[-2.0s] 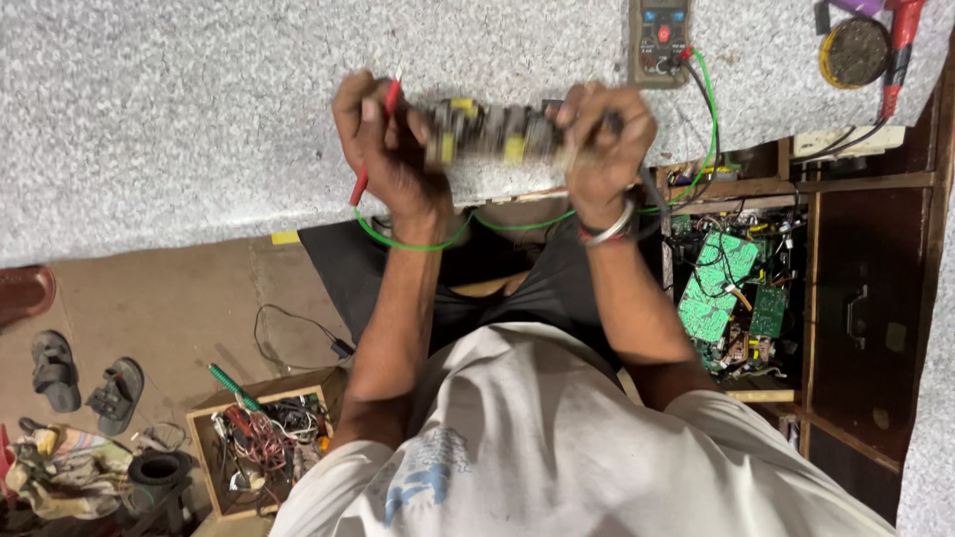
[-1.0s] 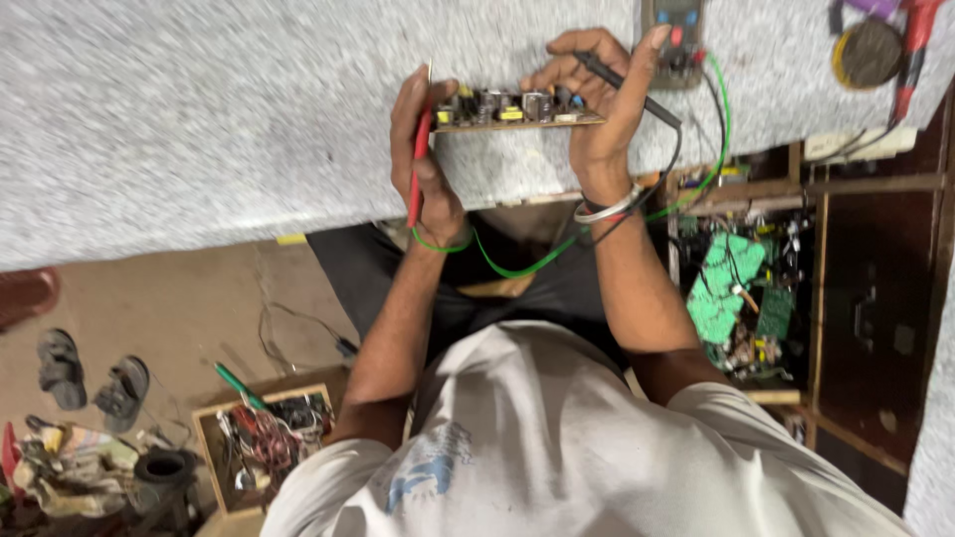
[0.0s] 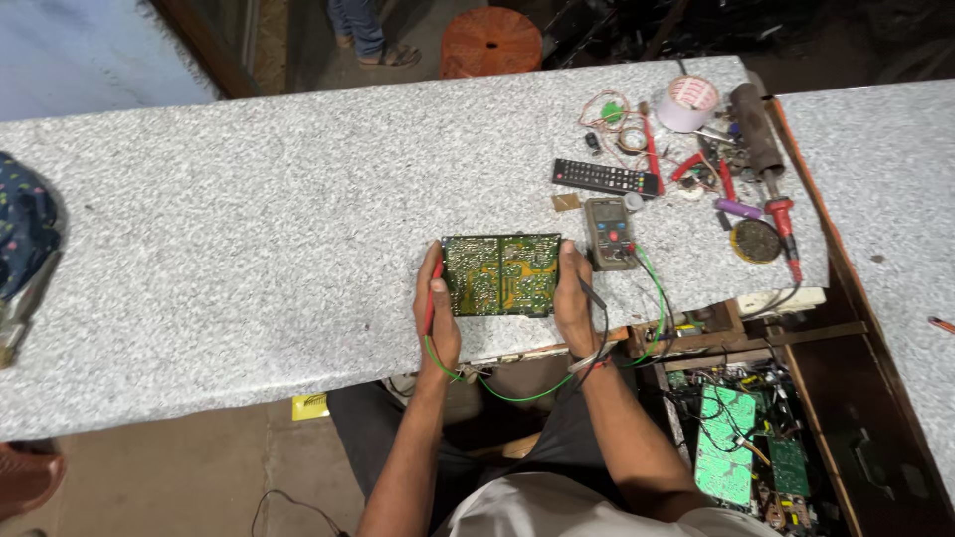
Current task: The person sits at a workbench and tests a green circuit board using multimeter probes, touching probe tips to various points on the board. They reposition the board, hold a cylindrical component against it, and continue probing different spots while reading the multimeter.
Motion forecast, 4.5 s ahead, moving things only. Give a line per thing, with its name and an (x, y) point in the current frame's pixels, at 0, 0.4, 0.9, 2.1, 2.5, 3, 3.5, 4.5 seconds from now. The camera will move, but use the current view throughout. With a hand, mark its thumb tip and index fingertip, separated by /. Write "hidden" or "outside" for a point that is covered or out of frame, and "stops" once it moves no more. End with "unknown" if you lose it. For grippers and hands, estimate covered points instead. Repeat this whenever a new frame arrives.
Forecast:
black multimeter probe: (586, 286) (588, 282) (589, 282) (564, 262) (569, 270) (571, 272) (561, 270) (574, 285)
left hand: (438, 282)/(435, 248) (440, 278)/(436, 246) (439, 279)/(441, 243) (441, 269)/(443, 235) (437, 273)/(440, 241) (433, 273)/(438, 242) (423, 270)/(429, 239) (441, 281)/(445, 250)
right hand: (570, 247)/(562, 270) (572, 244)/(561, 243) (570, 236)/(553, 251) (550, 232)/(543, 217) (553, 239)/(547, 226) (551, 240)/(546, 231) (542, 237)/(536, 228) (551, 246)/(544, 239)

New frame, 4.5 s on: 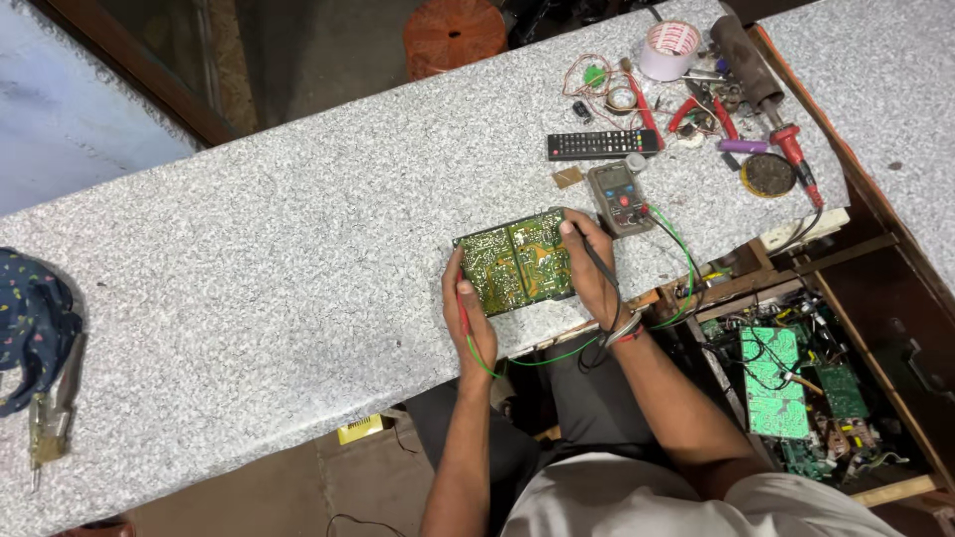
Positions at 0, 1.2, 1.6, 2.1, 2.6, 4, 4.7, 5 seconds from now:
black multimeter probe: (594, 258) (582, 257) (585, 261) (578, 261) stops
right hand: (563, 225)/(554, 219) (553, 236)/(551, 222) (553, 234)/(556, 222) (547, 236)/(550, 222) stops

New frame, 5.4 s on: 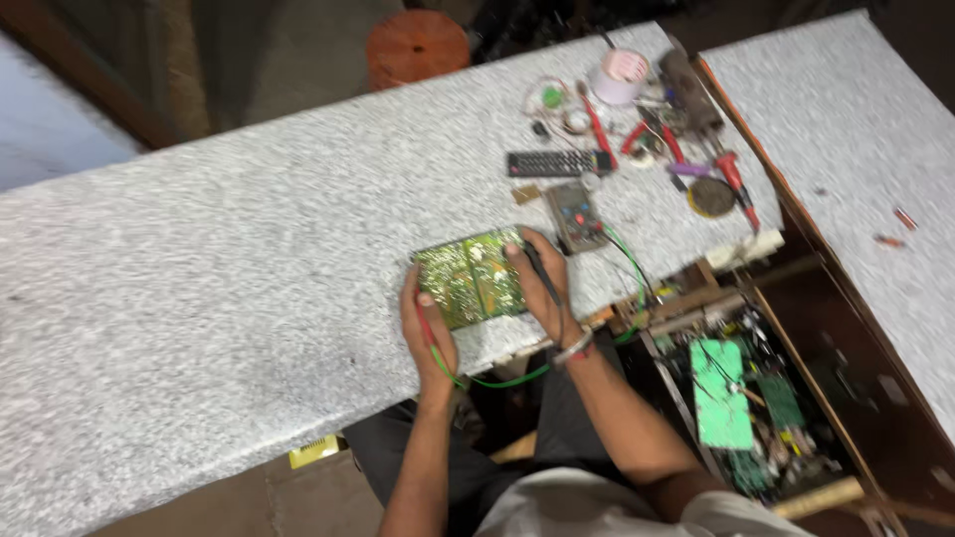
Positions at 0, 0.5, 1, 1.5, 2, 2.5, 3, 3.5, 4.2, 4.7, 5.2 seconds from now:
green circuit board: (472, 277) (476, 275) (469, 277) (464, 273) (458, 256) (474, 255) (445, 256) (432, 266) (489, 255) (464, 224) (484, 221)
red multimeter probe with green lead: (424, 318) (428, 315) (417, 319) (408, 311) (393, 290) (412, 283) (383, 288) (372, 303) (427, 307) (432, 239) (437, 244)
black multimeter probe: (542, 272) (545, 266) (538, 270) (525, 262) (513, 244) (523, 237) (497, 242) (486, 260) (549, 243) hidden hidden
left hand: (427, 296)/(416, 267) (428, 294)/(419, 263) (415, 297)/(412, 267) (402, 291)/(405, 260) (384, 260)/(387, 221) (411, 246)/(403, 210) (385, 266)/(382, 232) (372, 280)/(370, 248) (415, 277)/(409, 242) (419, 238)/(414, 207) (438, 236)/(421, 209)
right hand: (507, 247)/(510, 232) (512, 242)/(516, 228) (506, 245)/(510, 230) (494, 242)/(504, 222) (479, 221)/(494, 190) (484, 209)/(493, 193) (473, 223)/(479, 201) (462, 241)/(471, 215) (515, 232)/(519, 216) (437, 215)/(443, 207) unknown

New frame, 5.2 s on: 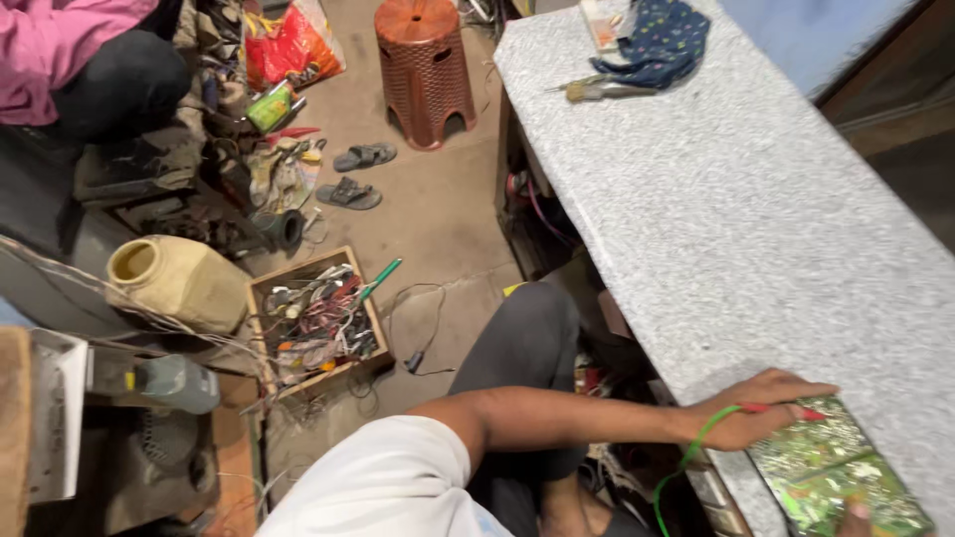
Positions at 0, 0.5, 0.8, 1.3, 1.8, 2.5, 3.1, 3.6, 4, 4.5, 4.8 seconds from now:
green circuit board: (839, 474) (828, 411) (801, 427) (756, 401) (747, 398) stops
red multimeter probe with green lead: (783, 410) (789, 347) (757, 366) (702, 340) (694, 337) stops
black multimeter probe: hidden hidden hidden (830, 477) (837, 484) (830, 481) (825, 478) (808, 458) (800, 454) (801, 448) (796, 446)
left hand: (800, 413)/(830, 392) (818, 347)/(847, 335) (784, 379)/(804, 366) (722, 341)/(735, 339) (711, 342)/(728, 344) stops

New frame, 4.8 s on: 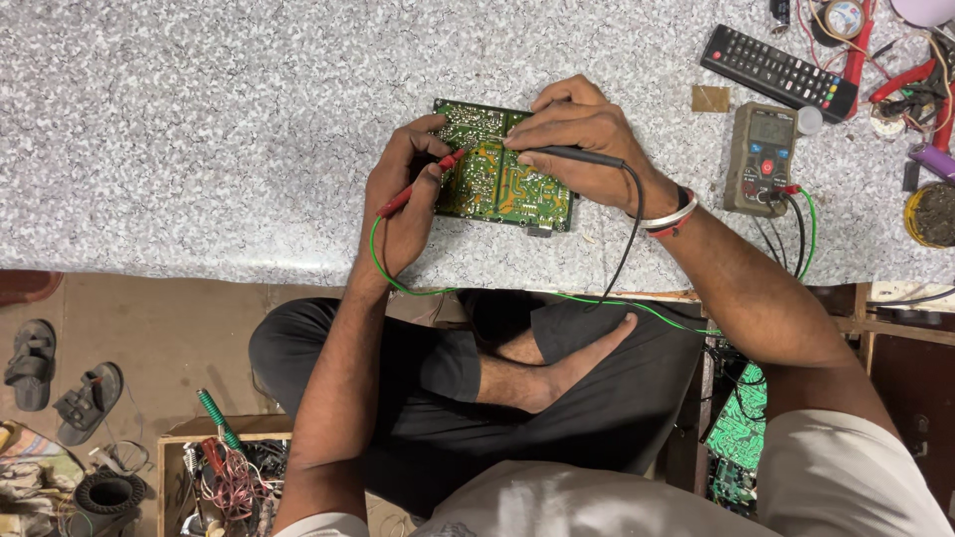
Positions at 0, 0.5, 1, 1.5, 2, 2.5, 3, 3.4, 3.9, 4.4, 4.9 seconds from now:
green circuit board: (501, 164) (500, 167) (492, 163) (482, 163) (484, 170) (501, 165) (543, 117) (542, 122) (535, 148) (509, 133) (519, 108)
red multimeter probe with green lead: (422, 182) (418, 183) (456, 227) (444, 226) (409, 213) (399, 158) (420, 86) (447, 65) (447, 140) (439, 121) (439, 78)
black multimeter probe: (566, 152) (579, 136) (556, 191) (544, 186) (552, 156) (582, 140) (607, 77) (606, 81) (606, 106) (637, 86) (596, 111)
left hand: (433, 169)/(439, 152) (430, 168)/(437, 152) (476, 191)/(481, 160) (462, 209)/(471, 182) (431, 207)/(417, 145) (421, 159)/(415, 139) (434, 82)/(451, 68) (485, 69)/(481, 55) (485, 149)/(483, 138) (475, 129)/(475, 122) (481, 68)/(482, 54)
right hand: (521, 167)/(512, 143) (531, 137)/(528, 119) (511, 202)/(504, 180) (502, 212)/(488, 191) (507, 171)/(502, 145) (535, 135)/(525, 105) (572, 94)/(574, 56) (579, 92)/(575, 50) (570, 113)/(584, 95) (637, 55)/(618, 58) (561, 114)/(580, 113)

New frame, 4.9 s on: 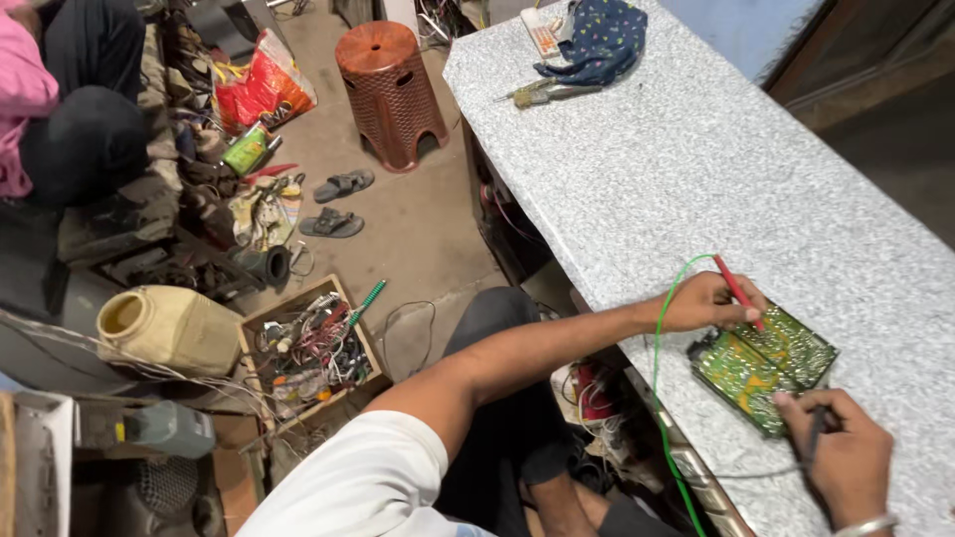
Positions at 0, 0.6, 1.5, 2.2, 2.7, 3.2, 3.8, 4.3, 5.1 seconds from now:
green circuit board: (762, 362) (755, 358) (735, 369) (733, 354) stops
red multimeter probe with green lead: (737, 291) (729, 284) (693, 306) (677, 296) stops
black multimeter probe: (816, 431) (797, 412) (790, 443) (841, 444) (787, 434) (788, 439) (791, 432) (774, 413) (810, 424)
left hand: (772, 313)/(780, 310) (762, 307)/(767, 304) (713, 330)/(715, 329) (699, 320)/(705, 314) stops
right hand: (785, 402)/(800, 419) (770, 391)/(787, 397) (759, 416)/(777, 429) (841, 414)/(799, 385) (749, 412)/(762, 404) (746, 416)/(756, 401) (752, 408)/(763, 396) (741, 392)/(751, 376) (779, 389)/(794, 374)

